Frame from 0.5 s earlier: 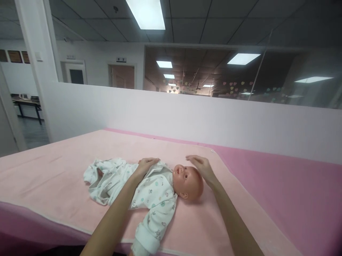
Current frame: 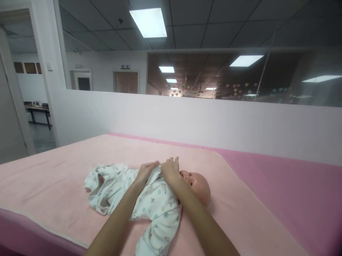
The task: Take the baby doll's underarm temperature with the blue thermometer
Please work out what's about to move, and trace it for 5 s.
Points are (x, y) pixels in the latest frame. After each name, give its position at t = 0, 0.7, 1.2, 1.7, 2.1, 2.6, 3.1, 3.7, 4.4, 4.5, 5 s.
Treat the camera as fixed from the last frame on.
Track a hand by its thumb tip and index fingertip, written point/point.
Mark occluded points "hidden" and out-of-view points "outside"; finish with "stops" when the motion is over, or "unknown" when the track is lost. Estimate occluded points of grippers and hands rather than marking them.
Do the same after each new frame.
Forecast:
blue-tipped thermometer: hidden (178, 165) (165, 160) (163, 161) (164, 162) stops
left hand: (159, 161)/(161, 165) (162, 164)/(164, 164) (153, 162)/(155, 164) (150, 155)/(151, 161) (151, 158)/(151, 160) (152, 161)/(151, 164) (153, 162)/(153, 162) (151, 162)/(151, 165) stops
right hand: (166, 170)/(164, 168) (191, 160)/(188, 165) (182, 156)/(181, 163) (180, 166)/(184, 170) (180, 166)/(182, 169) (181, 166)/(179, 165) stops

